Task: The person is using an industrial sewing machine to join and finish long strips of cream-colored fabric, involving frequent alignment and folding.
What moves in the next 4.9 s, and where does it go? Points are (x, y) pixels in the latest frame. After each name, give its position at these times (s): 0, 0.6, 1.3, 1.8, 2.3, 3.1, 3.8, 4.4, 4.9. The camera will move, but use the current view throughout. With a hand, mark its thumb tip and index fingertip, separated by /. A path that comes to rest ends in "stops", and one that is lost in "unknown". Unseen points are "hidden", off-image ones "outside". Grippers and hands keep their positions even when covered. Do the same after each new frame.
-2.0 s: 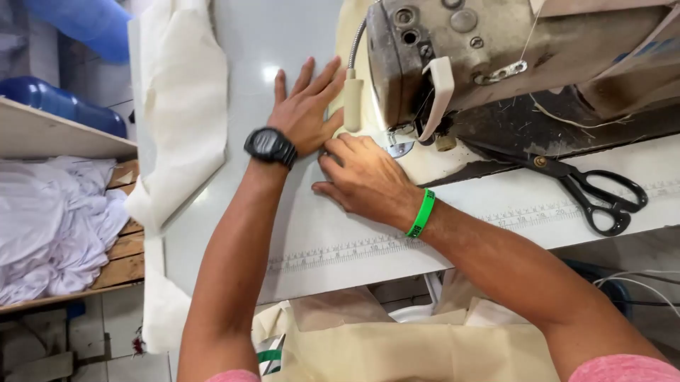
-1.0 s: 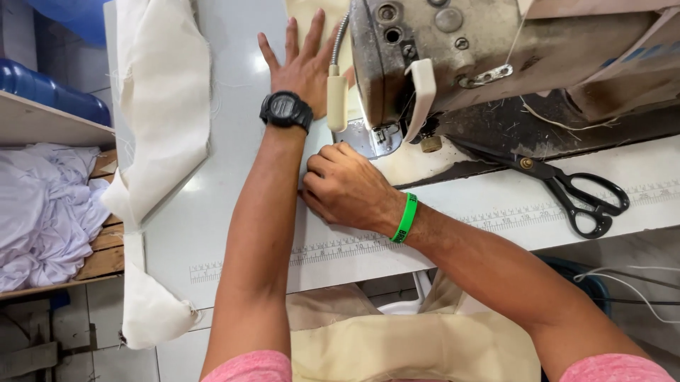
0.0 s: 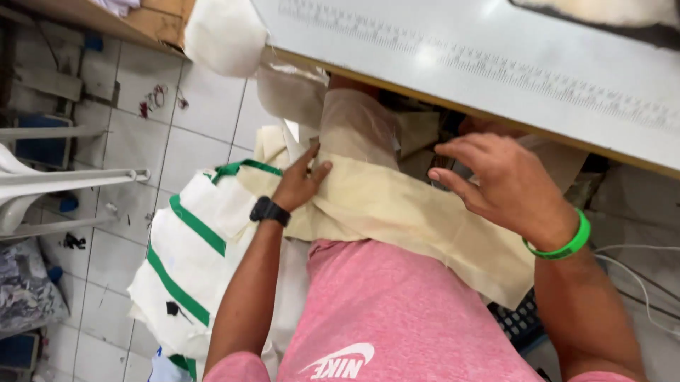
black tailor's scissors: hidden hidden hidden hidden (565, 82) (492, 161) (491, 159) (483, 166) outside
chain of linked white fabric pieces: (225, 37) (225, 37) (225, 37) (232, 45) (223, 26) (300, 21) (293, 19) (292, 15) outside
white fabric strip: hidden hidden hidden (266, 121) (305, 151) (363, 187) (356, 193) (346, 187) (258, 191)
left hand: (327, 163)/(318, 142) outside (210, 103)/(211, 109) (260, 111)/(243, 118) (313, 157)/(310, 153) (375, 184)/(368, 102) (368, 193)/(365, 109) (352, 183)/(355, 109) (249, 182)/(251, 140)
right hand: (433, 176)/(438, 150) (458, 195)/(463, 182) (581, 139)/(599, 127) (674, 69)/(663, 87) (574, 86)/(576, 72) (409, 156)/(413, 139) (395, 157)/(403, 139) (394, 181)/(406, 158) (659, 38)/outside

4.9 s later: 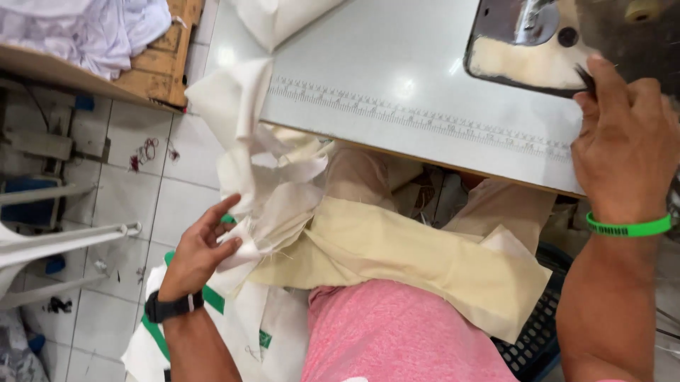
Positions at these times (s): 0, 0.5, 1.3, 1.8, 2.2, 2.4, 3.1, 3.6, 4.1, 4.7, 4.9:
black tailor's scissors: (627, 111) outside outside outside outside outside outside outside outside stops
white fabric strip: (285, 218) (294, 206) (486, 139) (620, 128) (546, 133) (462, 122) (518, 114) (523, 118) (531, 95) (473, 124) (473, 130)
white fabric strip: (250, 249) (283, 224) (402, 191) (423, 188) (478, 179) (462, 167) (455, 184) (447, 165) (484, 149) (258, 206) (271, 248)
left hand: (241, 242)/(240, 200) (279, 233)/(268, 194) (469, 108)/(455, 43) (457, 165)/(459, 135) (427, 154)/(454, 86) (414, 96)/outside (503, 142)/(535, 78) (468, 117)/(504, 78) (505, 59)/(528, 60) (113, 250)/(127, 214) (253, 228)/(264, 197)
right hand: (586, 93)/(593, 62) (598, 83)/(617, 44) (529, 117)/(556, 96) outside (577, 89)/(597, 68) (585, 88)/(606, 60) (512, 126)/(546, 112) (621, 88)/(613, 59) (455, 174)/(479, 86) (495, 106)/(532, 79) (515, 93)/(524, 91)

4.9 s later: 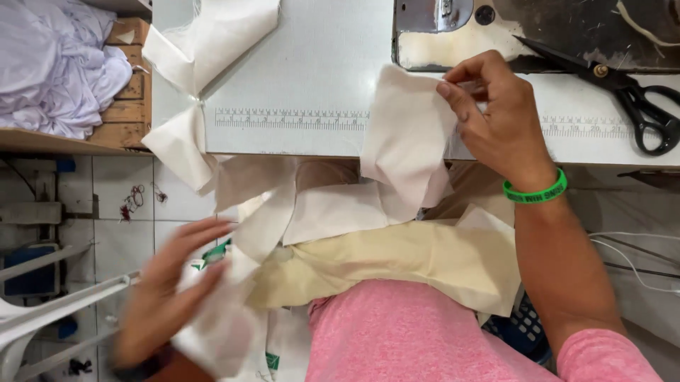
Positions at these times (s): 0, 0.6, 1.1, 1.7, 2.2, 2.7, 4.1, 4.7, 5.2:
white fabric strip: (409, 133) (463, 141) (399, 224) (393, 197) (302, 249) (362, 118) (424, 91) (411, 137) (411, 137)
white fabric strip: (234, 286) (260, 301) stops
left hand: (221, 268)/(228, 236) (391, 186)/(373, 179) (387, 173)/(401, 176) (258, 206)/(267, 202) (373, 234)/(390, 206) (315, 24)/(293, 27) (433, 90)/(432, 50) (335, 227)/(332, 220) (335, 233)/(332, 230)
right hand: (442, 90)/(450, 86) (553, 88)/(594, 76) (486, 200)/(505, 105) (532, 175)/(536, 182) (385, 242)/(391, 163) (417, 203)/(432, 201) (437, 185)/(438, 187) (453, 239)/(458, 230) (459, 246)/(463, 240)

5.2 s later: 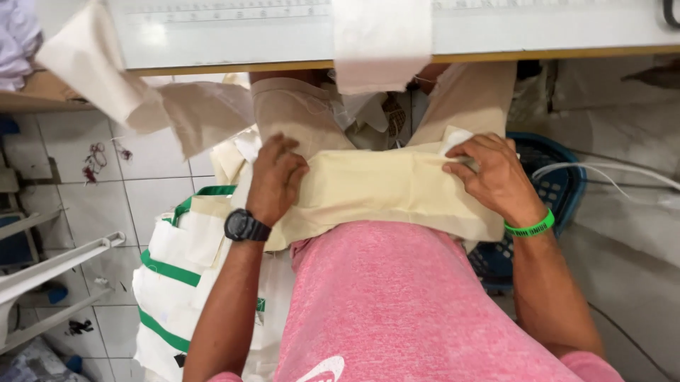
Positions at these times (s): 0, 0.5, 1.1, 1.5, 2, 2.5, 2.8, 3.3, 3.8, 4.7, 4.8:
chain of linked white fabric pieces: (101, 69) (101, 69) (139, 128) outside stops
cream fabric strip: hidden hidden hidden hidden hidden (281, 144) (281, 144) (321, 102) (331, 114) (314, 152) (327, 174)
left hand: (307, 166)/(303, 163) (277, 161)/(265, 145) (118, 76)/(78, 71) (137, 72)/(114, 70) (190, 129)/(155, 106) (291, 213)/(270, 184) (318, 197)/(312, 171) (305, 206)/(303, 184) (327, 199)/(326, 179) (337, 185)/(318, 153) (352, 194)/(319, 136)
right hand: (445, 169)/(449, 162) (433, 180)/(441, 162) (428, 181)/(438, 165) (431, 180)/(440, 163) (387, 159)/(385, 141) (345, 72)/(350, 68) (334, 56)/(341, 67) (346, 47)/(365, 47) (351, 66)/(361, 58) (356, 103)/(349, 108) (350, 138)/(341, 144)

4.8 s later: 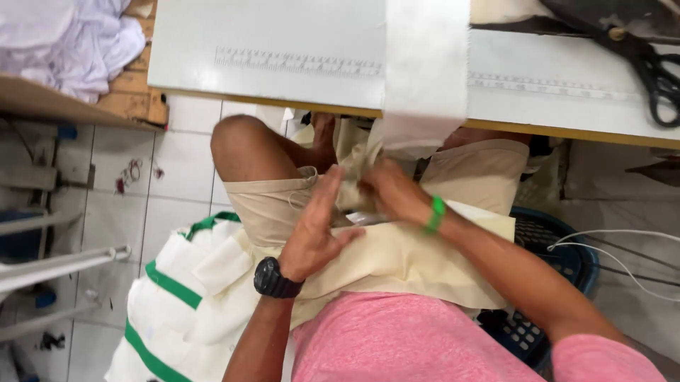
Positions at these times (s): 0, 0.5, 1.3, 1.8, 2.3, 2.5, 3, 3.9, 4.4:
cream fabric strip: (356, 170) (429, 97) (462, 102) (499, 201) (328, 211) (322, 81) (399, 12) outside (419, 51)
left hand: (363, 231)/(344, 172) (365, 98)/(378, 80) (349, 82)/(349, 71) (437, 207)/(465, 141) (197, 205)/(209, 123) (301, 162)/(311, 75) (329, 82)/(324, 43) outside outside
right hand: (369, 184)/(360, 188) (552, 71)/(570, 66) (562, 119)/(572, 102) (504, 172)/(481, 159) (466, 171)/(456, 163) (421, 181)/(400, 138) (330, 150)/(367, 127) (362, 168)/(392, 187) (397, 216)/(400, 213)

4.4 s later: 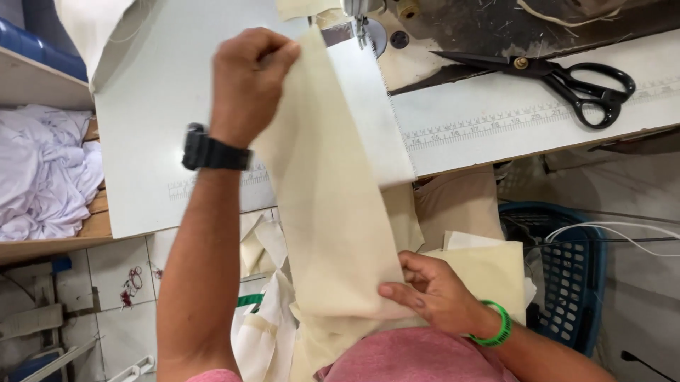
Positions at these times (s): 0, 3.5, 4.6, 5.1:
white fabric strip: (377, 117) (331, 190) (385, 115) (383, 102)
cream fabric strip: (329, 186) (244, 169) (349, 130) (347, 132)
right hand: (380, 288)/(384, 282) (385, 257)/(404, 247) (381, 134)/(386, 119) (384, 139)/(390, 120)

